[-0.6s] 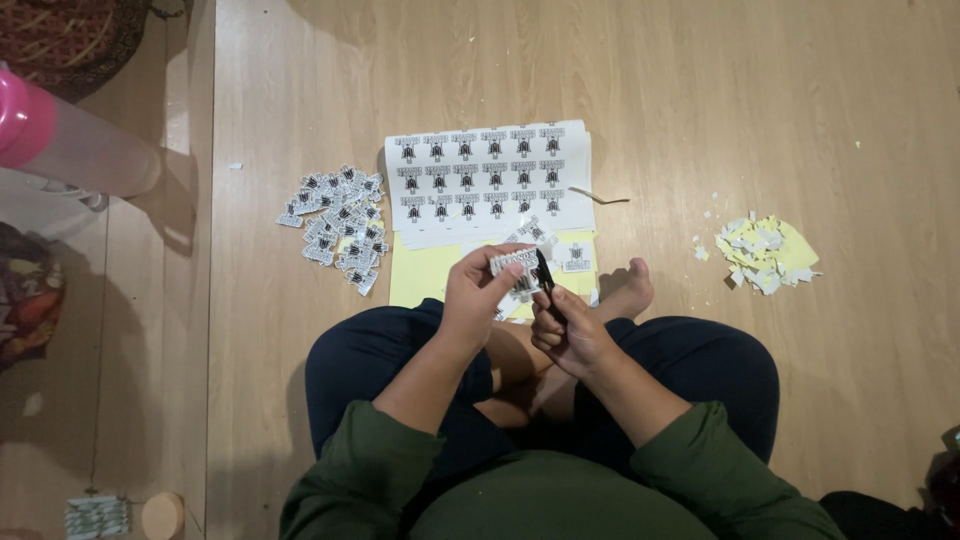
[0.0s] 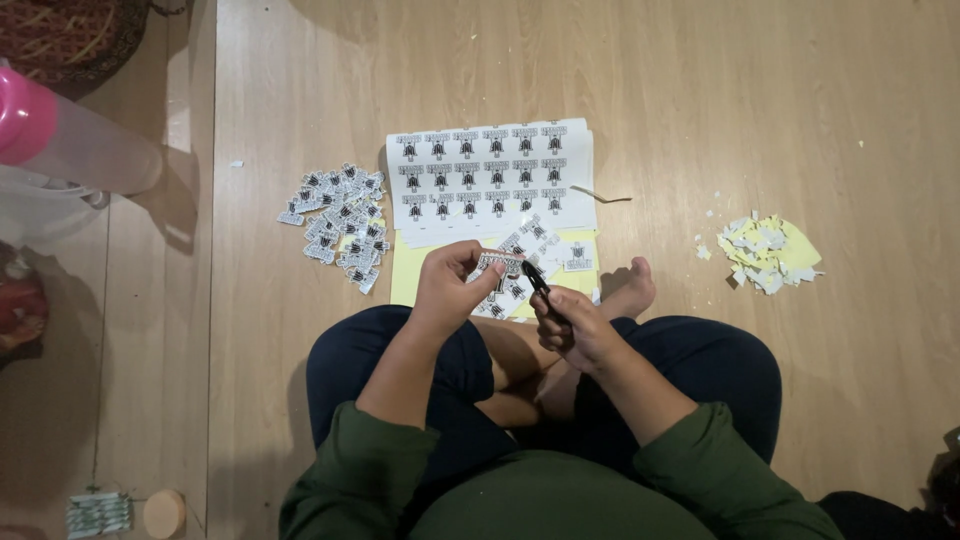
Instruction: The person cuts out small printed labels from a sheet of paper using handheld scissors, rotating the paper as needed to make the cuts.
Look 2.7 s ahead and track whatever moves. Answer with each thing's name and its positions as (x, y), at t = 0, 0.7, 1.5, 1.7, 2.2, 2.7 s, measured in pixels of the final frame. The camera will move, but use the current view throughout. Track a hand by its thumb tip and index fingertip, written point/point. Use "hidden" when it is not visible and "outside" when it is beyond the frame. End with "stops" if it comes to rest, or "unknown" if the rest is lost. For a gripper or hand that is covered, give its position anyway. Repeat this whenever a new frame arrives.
left hand: (501, 268)/(477, 283) (502, 270)/(486, 285) (491, 275)/(476, 285) (490, 274)/(479, 279) (513, 270)/(507, 279) (519, 267)/(521, 271)

